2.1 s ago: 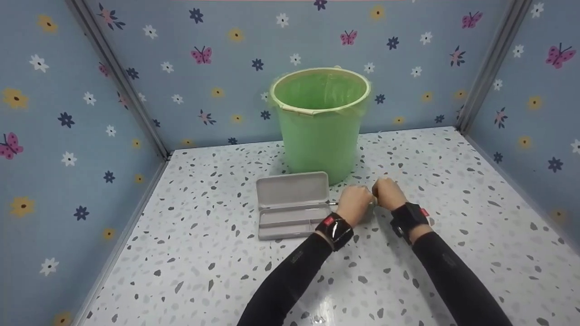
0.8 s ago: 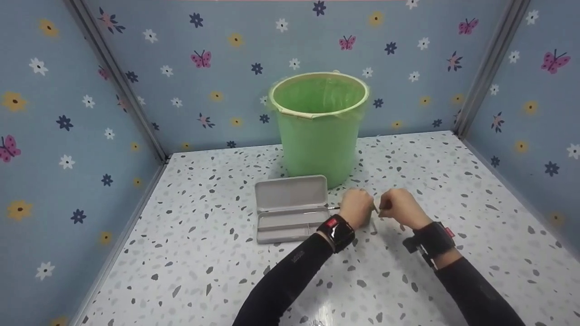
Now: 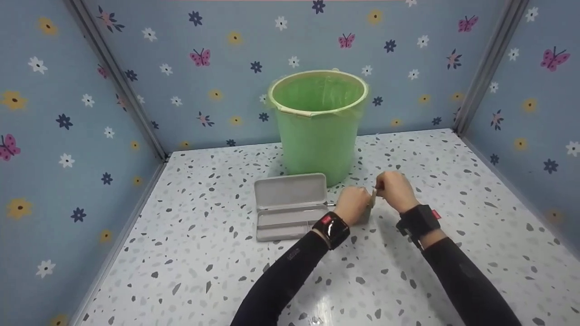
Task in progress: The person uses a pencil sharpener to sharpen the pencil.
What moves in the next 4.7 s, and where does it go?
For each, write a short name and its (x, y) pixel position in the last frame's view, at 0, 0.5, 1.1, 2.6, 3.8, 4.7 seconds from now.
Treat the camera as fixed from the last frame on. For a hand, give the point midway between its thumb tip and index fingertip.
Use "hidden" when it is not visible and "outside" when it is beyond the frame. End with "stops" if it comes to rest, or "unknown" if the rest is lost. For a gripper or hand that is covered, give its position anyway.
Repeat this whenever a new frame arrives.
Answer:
right hand: (371, 187) (368, 186) (366, 198) (373, 204) (369, 183) (368, 200)

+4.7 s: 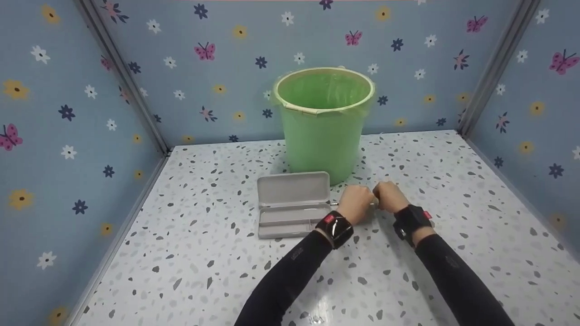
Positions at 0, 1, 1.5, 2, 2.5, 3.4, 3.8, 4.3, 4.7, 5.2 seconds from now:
right hand: (371, 200) (377, 207) (377, 194) (372, 184) (372, 184) (373, 213) (376, 215) (377, 198) (376, 190) (373, 186)

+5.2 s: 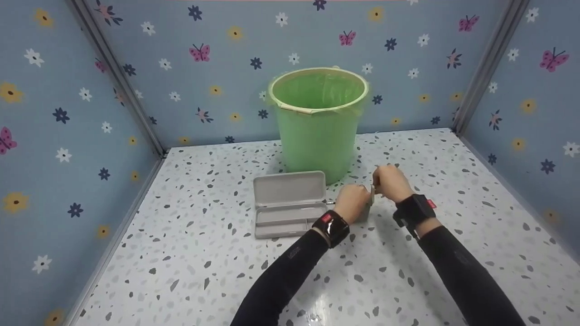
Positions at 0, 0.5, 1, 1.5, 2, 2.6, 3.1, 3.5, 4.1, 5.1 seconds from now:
right hand: (368, 185) (367, 182) (367, 195) (370, 208) (373, 210) (373, 192) (368, 182) (366, 185) (366, 202) (373, 200)

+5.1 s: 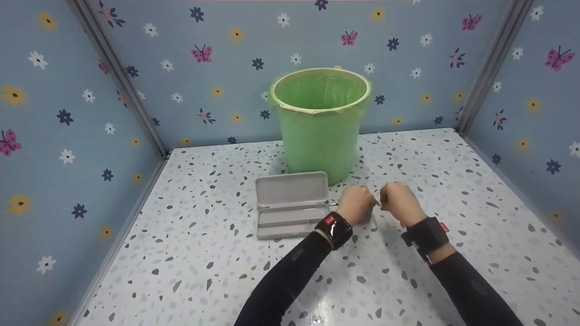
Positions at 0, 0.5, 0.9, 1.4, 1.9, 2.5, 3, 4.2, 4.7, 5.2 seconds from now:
right hand: (376, 201) (372, 186) (369, 183) (368, 193) (371, 210) (375, 211) (374, 195) (369, 198) (371, 213) (376, 201)

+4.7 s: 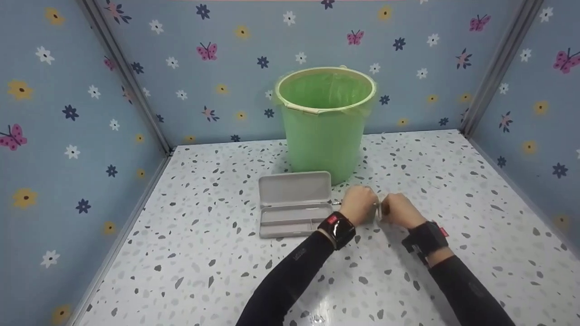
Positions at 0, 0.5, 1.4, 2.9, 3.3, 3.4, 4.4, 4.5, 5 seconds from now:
green hand-crank pencil sharpener: (372, 208) (371, 208) (371, 207) (363, 205) (359, 204) stops
short dark pencil: (337, 203) (337, 203) (337, 203) (337, 203) (346, 203) (345, 203) (340, 203) (339, 203) (305, 196)
left hand: (360, 199) (366, 198) (361, 198) (339, 196) (341, 199) (341, 199) (334, 200) (333, 200) (297, 194)
right hand: (374, 214) (379, 202) (373, 191) (367, 196) (349, 198) stops

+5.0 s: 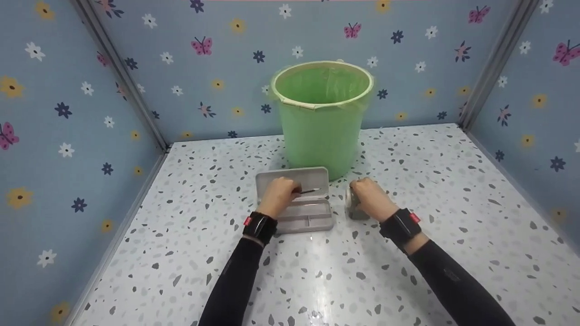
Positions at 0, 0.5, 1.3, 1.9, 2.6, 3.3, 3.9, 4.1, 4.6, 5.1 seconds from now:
short dark pencil: (303, 192) (302, 186) (293, 191) (289, 206) (286, 210) (276, 211) stops
left hand: (295, 190) (290, 185) (282, 189) (277, 203) (275, 206) (249, 208) (240, 205) (258, 193) (317, 195) (339, 198)
right hand: (348, 197) (348, 196) (347, 195) (348, 195) (342, 193) (324, 213) (315, 210) (321, 200) (347, 192) (351, 196)

